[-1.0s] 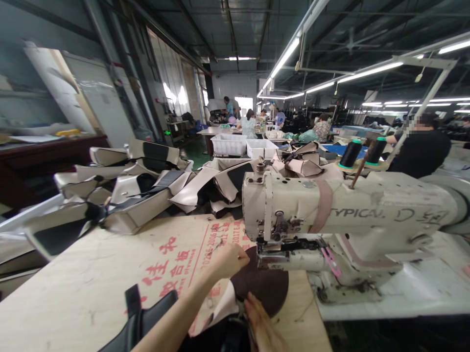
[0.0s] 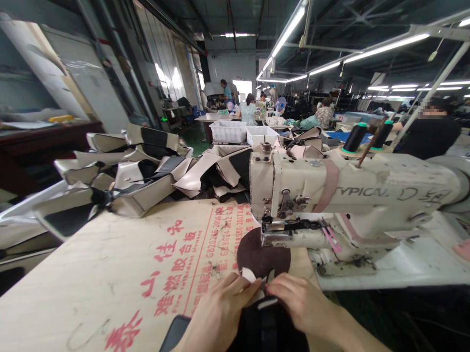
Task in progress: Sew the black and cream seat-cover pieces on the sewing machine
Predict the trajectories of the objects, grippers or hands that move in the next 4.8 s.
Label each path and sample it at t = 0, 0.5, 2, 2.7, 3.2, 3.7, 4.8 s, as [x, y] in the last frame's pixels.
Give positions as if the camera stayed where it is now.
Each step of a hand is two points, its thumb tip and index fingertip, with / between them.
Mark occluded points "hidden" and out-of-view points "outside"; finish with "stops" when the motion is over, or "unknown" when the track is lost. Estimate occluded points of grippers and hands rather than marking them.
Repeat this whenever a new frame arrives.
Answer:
black and cream cover piece with buckle strap: [257, 325] [267, 323] [254, 335] [251, 333] [247, 345] [241, 348] [231, 251]
left hand: [240, 303]/[265, 286] [268, 284]/[258, 305] [239, 313]/[261, 285] [246, 291]/[260, 292] [245, 310]/[257, 296] [234, 300]/[233, 316] unknown
right hand: [282, 298]/[265, 296] [282, 300]/[277, 308] [270, 294]/[261, 293] [268, 293]/[261, 296] [264, 292]/[262, 299] [261, 292]/[258, 300] [264, 236]/[254, 240]

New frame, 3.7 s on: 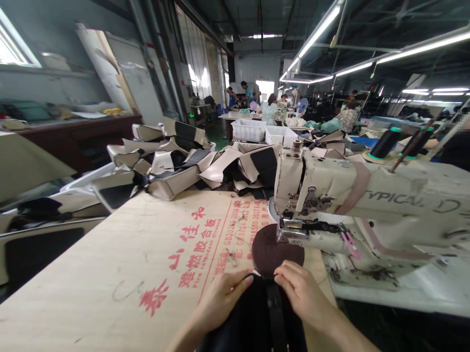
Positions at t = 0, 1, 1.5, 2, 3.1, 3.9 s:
black and cream cover piece with buckle strap: [257, 321] [250, 236] [248, 243] [235, 254] [227, 277] [240, 279]
right hand: [277, 276]/[273, 284] [281, 228]/[270, 231] [281, 226]/[272, 229] [280, 229]/[275, 237] [272, 276]/[262, 267] [280, 260]/[275, 259]

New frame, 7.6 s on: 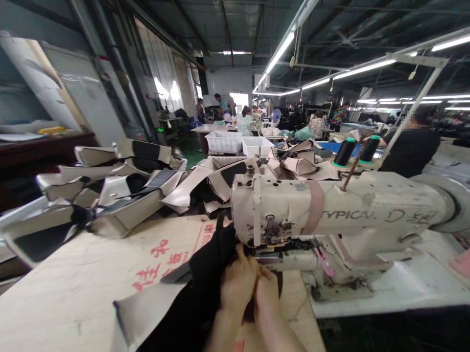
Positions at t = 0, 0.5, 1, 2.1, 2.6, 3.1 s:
black and cream cover piece with buckle strap: [187, 298] [188, 293] [190, 294] [189, 299] [191, 286] [189, 289]

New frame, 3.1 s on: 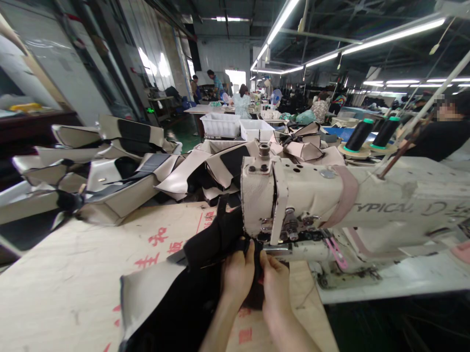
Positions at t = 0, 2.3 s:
right hand: [261, 251]/[254, 260] [396, 282]/[403, 265]

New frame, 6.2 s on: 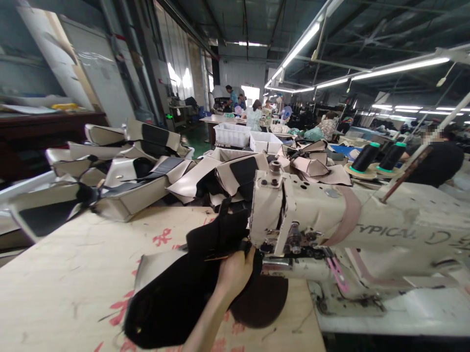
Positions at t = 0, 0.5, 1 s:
black and cream cover piece with buckle strap: [189, 279] [189, 278] [137, 283]
left hand: [250, 248]/[247, 254] [244, 250]/[244, 250] [205, 267]/[211, 274]

